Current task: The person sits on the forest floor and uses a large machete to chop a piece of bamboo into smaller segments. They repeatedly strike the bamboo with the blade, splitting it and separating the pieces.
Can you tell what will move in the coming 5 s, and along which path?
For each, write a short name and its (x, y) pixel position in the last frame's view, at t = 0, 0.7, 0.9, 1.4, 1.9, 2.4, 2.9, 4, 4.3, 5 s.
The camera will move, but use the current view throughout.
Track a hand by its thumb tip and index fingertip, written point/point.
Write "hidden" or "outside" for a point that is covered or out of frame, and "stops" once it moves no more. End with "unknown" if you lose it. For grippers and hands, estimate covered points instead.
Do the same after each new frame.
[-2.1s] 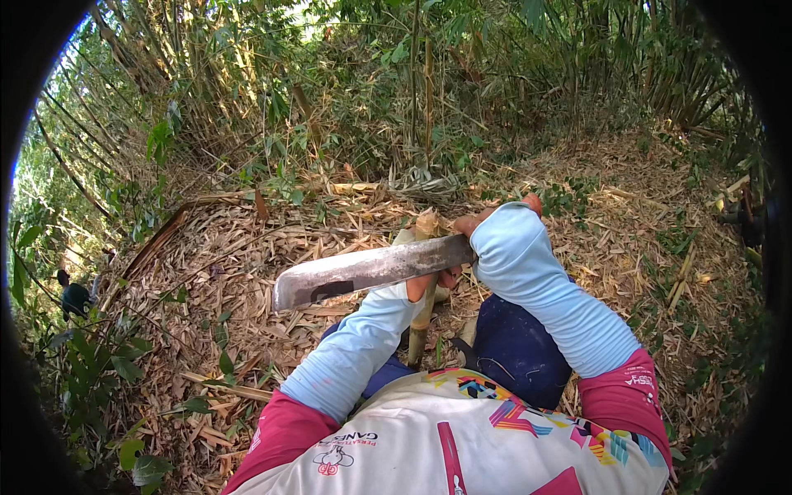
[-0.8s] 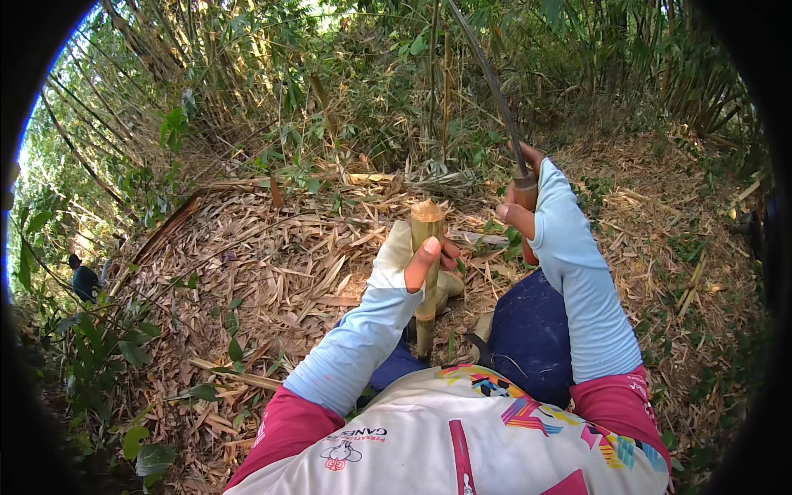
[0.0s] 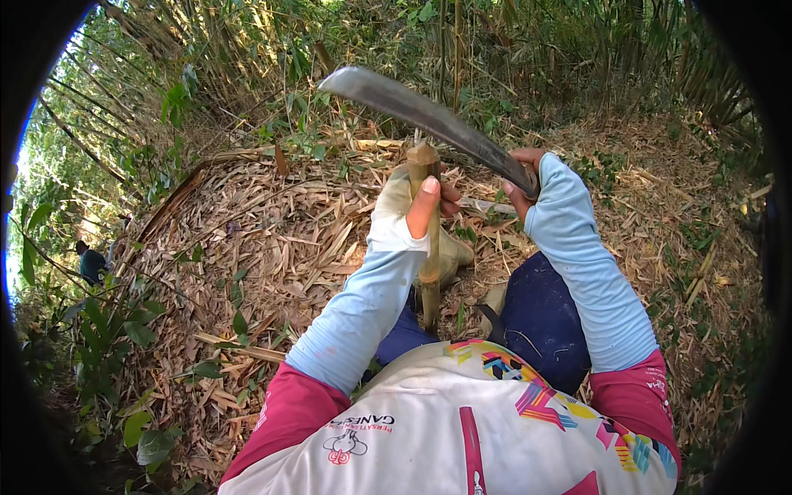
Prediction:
large machete: (455, 131) (425, 232) (425, 230) (430, 237) (436, 239) (459, 257) (457, 254) (414, 227) (400, 215) (433, 229)
short bamboo stick: (427, 204) (434, 186) (438, 188) (446, 194) (450, 197) (470, 208) (472, 209) (451, 186) (439, 174) (433, 194)
left hand: (433, 178)/(436, 166) (410, 205)/(441, 202) (409, 213)/(442, 222) (433, 216)/(459, 217) (441, 217)/(465, 203) (470, 220)/(477, 196) (438, 211)/(465, 207) (463, 222)/(456, 200) (454, 209)/(448, 193) (446, 221)/(453, 215)
right hand: (511, 183)/(515, 151) (515, 227)/(492, 190) (520, 223)/(493, 187) (527, 223)/(500, 190) (533, 219)/(505, 192) (544, 221)/(521, 190) (547, 229)/(522, 197) (525, 212)/(508, 196) (505, 197)/(490, 185) (533, 213)/(505, 189)

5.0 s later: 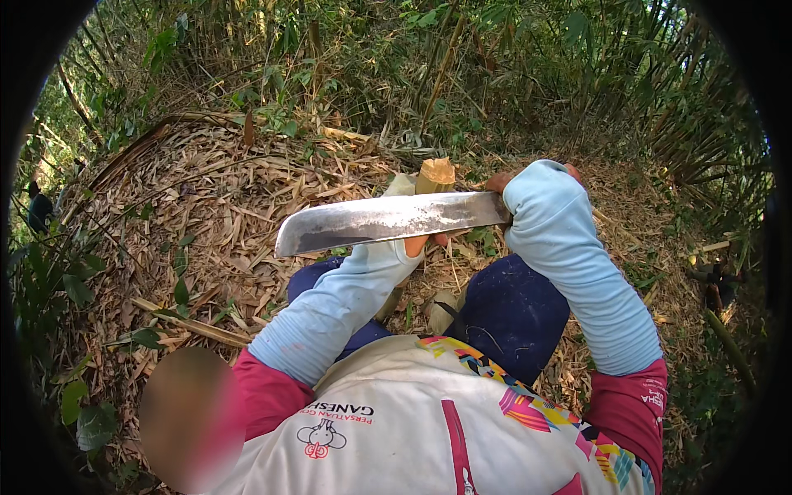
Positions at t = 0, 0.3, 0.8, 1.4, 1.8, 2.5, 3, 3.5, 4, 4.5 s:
large machete: (423, 214) (418, 212) (418, 209) (422, 215) (435, 234) (409, 230) (389, 202) (379, 185) (338, 166) (343, 167)
short bamboo stick: (434, 181) (434, 179) (440, 179) (446, 183) (459, 201) (463, 195) (436, 171) (419, 161) (376, 254) (379, 240)
left hand: (443, 207)/(448, 204) (441, 205)/(443, 216) (444, 206)/(435, 211) (451, 216)/(441, 204) (438, 202)/(470, 202) (439, 197)/(453, 184) (439, 200)/(439, 187) (426, 198)/(422, 179) (392, 157)/(385, 141) (387, 184)/(380, 164)
right hand: (519, 216)/(498, 191) (510, 216)/(491, 185) (514, 217)/(495, 181) (518, 228)/(498, 193) (528, 240)/(511, 202) (514, 233)/(500, 212) (492, 219)/(490, 204) (466, 212)/(464, 199) (450, 172)/(455, 180) (440, 198)/(448, 192)

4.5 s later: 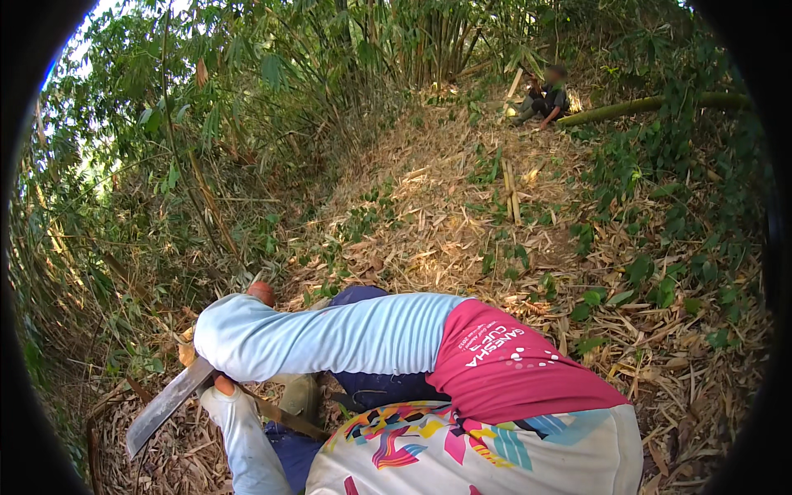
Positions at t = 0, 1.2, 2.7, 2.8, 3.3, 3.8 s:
large machete: (181, 389) (172, 318) (176, 302) (172, 304) (167, 300) (179, 319)
short bamboo stick: (254, 402) (262, 382) (251, 366) (247, 369) (226, 368) (217, 366)
left hand: (218, 366)/(204, 356) (259, 383)/(255, 373) (277, 390)/(270, 384) (267, 389)/(257, 380) (233, 369)/(227, 357) (220, 362)/(213, 344)
right hand: (248, 344)/(244, 337) (215, 354)/(214, 333) (233, 360)/(224, 336) (233, 363)/(218, 332) (230, 359)/(208, 322) (241, 343)/(226, 320)

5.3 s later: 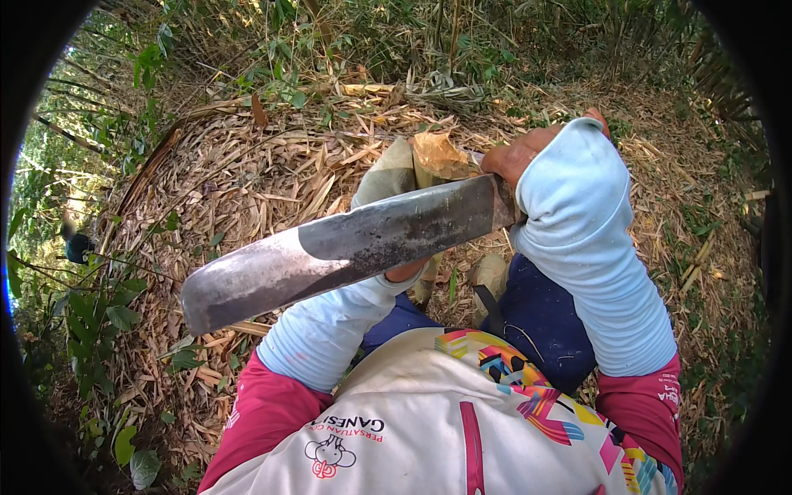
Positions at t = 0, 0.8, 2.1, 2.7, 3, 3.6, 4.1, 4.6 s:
large machete: (402, 230) (411, 252) (422, 236) (414, 237) (416, 247) (439, 272) (419, 288) (404, 256)
short bamboo stick: (436, 167) (449, 181) (490, 175) (480, 176) (470, 190) (466, 212) (479, 206) (455, 185)
left hand: (396, 168)/(425, 144) (422, 177)/(442, 151) (469, 203)/(497, 150) (463, 204)/(488, 171) (434, 194)/(482, 182) (443, 193)/(479, 193) (474, 198)/(500, 204) (441, 172)/(466, 165)
right hand: (506, 176)/(507, 174) (509, 184)/(513, 178) (556, 203)/(529, 166) (540, 201)/(527, 168) (536, 217)/(517, 178) (564, 240)/(532, 191) (542, 257)/(521, 204) (533, 222)/(509, 175)

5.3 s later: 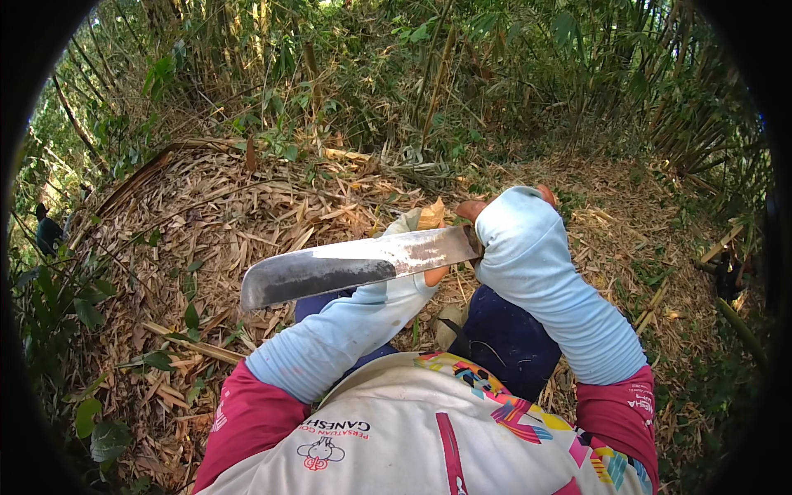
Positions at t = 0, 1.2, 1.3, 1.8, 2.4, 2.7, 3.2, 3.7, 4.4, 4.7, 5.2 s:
large machete: (396, 255) (383, 236) (380, 234) (389, 243) (441, 250) (437, 272) (427, 254) (407, 255) (399, 248) (395, 243) (393, 235)
short bamboo stick: (431, 218) (427, 202) (423, 199) (428, 204) (396, 228) (404, 233) (428, 221) (422, 220) (420, 212) (418, 206) (412, 199)
left hand: (399, 212)/(418, 203) (441, 214)/(425, 205) (440, 214)/(423, 204) (429, 216)/(424, 204) (400, 233)/(412, 227) (402, 219)/(413, 214) (407, 209)/(438, 221) (414, 229)/(437, 225) (451, 265)/(445, 222) (451, 249)/(441, 212) (431, 248)/(426, 210)
right hand: (482, 241)/(469, 209) (474, 240)/(462, 212) (472, 234)/(458, 206) (475, 234)/(463, 201) (520, 248)/(509, 215) (516, 260)/(506, 239) (512, 252)/(502, 220) (487, 243)/(482, 217) (473, 212)/(473, 206) (468, 210)/(467, 200) (471, 226)/(460, 196)

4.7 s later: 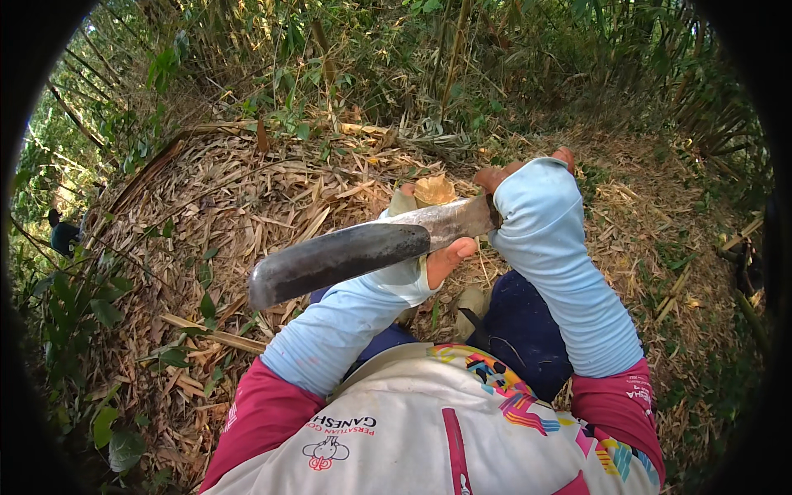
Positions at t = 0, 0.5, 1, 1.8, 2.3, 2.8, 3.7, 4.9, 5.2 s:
large machete: (408, 235) (407, 224) (408, 231) (407, 234) (405, 229) (420, 221) (441, 209) stops
short bamboo stick: (433, 194) (427, 183) (428, 187) (429, 188) (430, 185) (443, 181) (468, 177) stops
left hand: (470, 245)/(459, 200) (449, 238)/(443, 196) (459, 248)/(446, 204) (472, 238)/(456, 193) (475, 249)/(460, 199) (485, 239)/(477, 205) (502, 228)/(482, 192) (503, 237)/(477, 196) (499, 229)/(484, 208)
right hand: (490, 197)/(489, 186) (493, 214)/(481, 179) (482, 197)/(476, 180) (488, 208)/(475, 185) (484, 196)/(474, 179) (507, 199)/(494, 179) (527, 198)/(522, 186) (535, 213)/(517, 182) (536, 211)/(520, 177)

